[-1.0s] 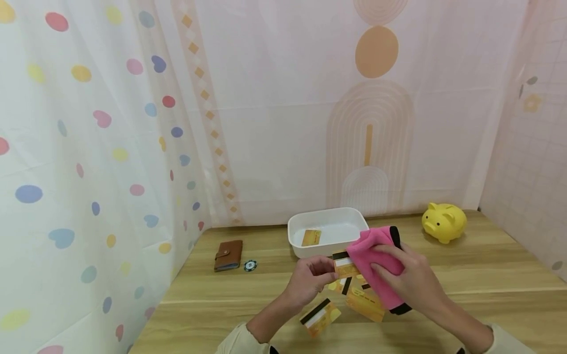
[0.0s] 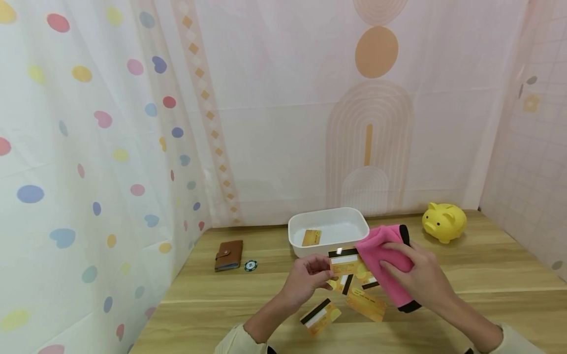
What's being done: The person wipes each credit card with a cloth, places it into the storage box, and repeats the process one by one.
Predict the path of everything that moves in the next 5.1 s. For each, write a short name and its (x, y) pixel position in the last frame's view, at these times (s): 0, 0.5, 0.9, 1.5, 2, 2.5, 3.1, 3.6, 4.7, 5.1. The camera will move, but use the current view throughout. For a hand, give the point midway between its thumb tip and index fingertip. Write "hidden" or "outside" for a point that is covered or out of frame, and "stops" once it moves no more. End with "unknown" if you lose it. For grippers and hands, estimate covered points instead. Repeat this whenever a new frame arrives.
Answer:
pink cloth with black trim: (389, 265) (392, 264) (394, 263) (396, 262) (396, 263) (397, 262) (391, 266) (382, 267) (363, 271) (363, 272)
left hand: (321, 269) (317, 263) (317, 261) (316, 261) (316, 261) (315, 258) (317, 260) (321, 262) (330, 271) (329, 271)
right hand: (367, 255) (372, 254) (373, 253) (375, 252) (375, 252) (375, 252) (371, 254) (361, 255) (343, 263) (344, 262)

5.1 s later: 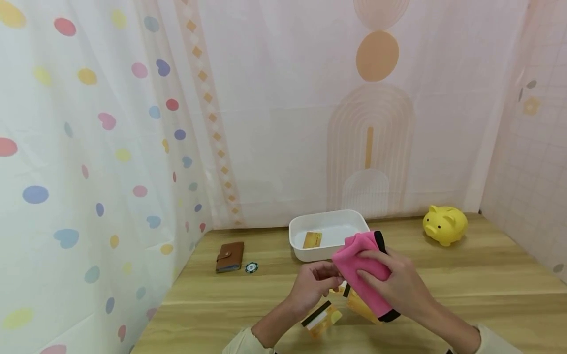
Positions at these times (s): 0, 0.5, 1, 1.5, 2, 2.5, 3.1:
pink cloth with black trim: (364, 273) (371, 272) (380, 270) (389, 266) stops
gold credit card: hidden (343, 266) (346, 264) (346, 260) (335, 250) (318, 235) (315, 239)
left hand: (330, 273) (327, 276) (323, 275) (319, 272) (308, 261) (296, 244) (302, 248)
right hand: (344, 264) (353, 262) (360, 259) (367, 254) stops

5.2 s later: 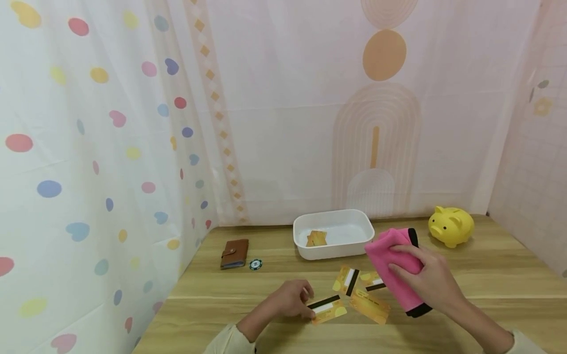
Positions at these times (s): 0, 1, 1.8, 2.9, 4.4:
pink cloth with black trim: (397, 269) (398, 270) (395, 271) (386, 277) (369, 280)
gold credit card: (327, 310) (328, 311) (329, 299) (344, 274) hidden
left hand: (300, 304) (300, 310) (303, 298) (318, 272) (332, 272)
right hand: (376, 258) (376, 258) (374, 260) (364, 265) (349, 271)

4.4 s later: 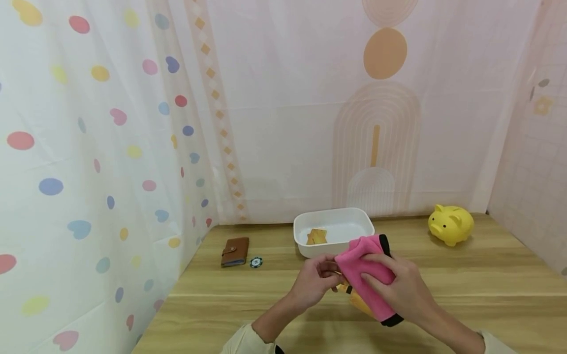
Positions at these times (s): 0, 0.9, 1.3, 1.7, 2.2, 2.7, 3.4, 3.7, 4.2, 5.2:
pink cloth with black trim: (369, 277) (383, 272) (387, 271) (392, 268) (394, 265) (395, 268) (394, 268) (395, 267) (387, 270) (368, 271)
gold credit card: hidden (349, 269) (349, 269) (348, 266) (346, 263) (347, 262) (339, 263) (340, 259) (340, 258) (336, 262)
left hand: (332, 269) (326, 271) (322, 271) (318, 268) (313, 261) (317, 263) (312, 260) (313, 257) (316, 261) (325, 267)
right hand: (349, 269) (362, 261) (366, 260) (370, 257) (373, 254) (373, 256) (373, 257) (373, 257) (366, 258) (348, 261)

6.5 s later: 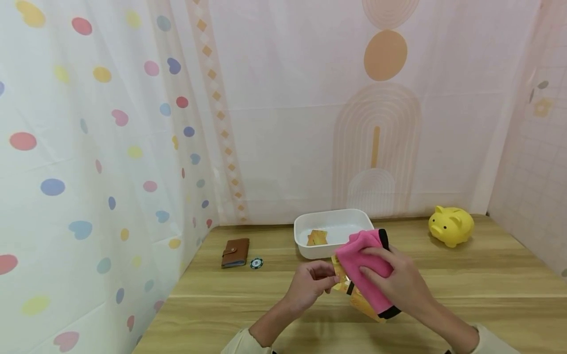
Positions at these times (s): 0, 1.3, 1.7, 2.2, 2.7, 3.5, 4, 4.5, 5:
pink cloth with black trim: (368, 270) (388, 264) (388, 266) (389, 269) (390, 270) stops
gold credit card: (339, 267) (344, 258) (324, 239) (314, 237) (327, 234) stops
left hand: (326, 275) (314, 266) (300, 247) (296, 234) (311, 250) (326, 278) (320, 276) (322, 284) (319, 280)
right hand: (347, 261) (366, 253) (366, 255) (367, 257) (368, 257) stops

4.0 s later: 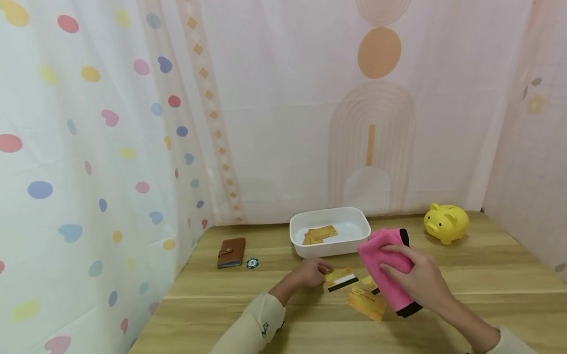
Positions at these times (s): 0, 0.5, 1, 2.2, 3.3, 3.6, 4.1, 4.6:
pink cloth with black trim: (390, 270) (390, 270) (389, 270) (377, 278) (366, 279) (369, 278) (379, 271) (386, 269)
gold credit card: (341, 279) (342, 280) (340, 280) (344, 272) (343, 281) (343, 279) (347, 269) (346, 267)
left hand: (316, 275) (318, 283) (315, 280) (321, 268) (330, 267) (330, 268) (326, 267) (322, 267)
right hand: (367, 258) (367, 257) (366, 258) (355, 266) (348, 269) (350, 267) (358, 260) (363, 256)

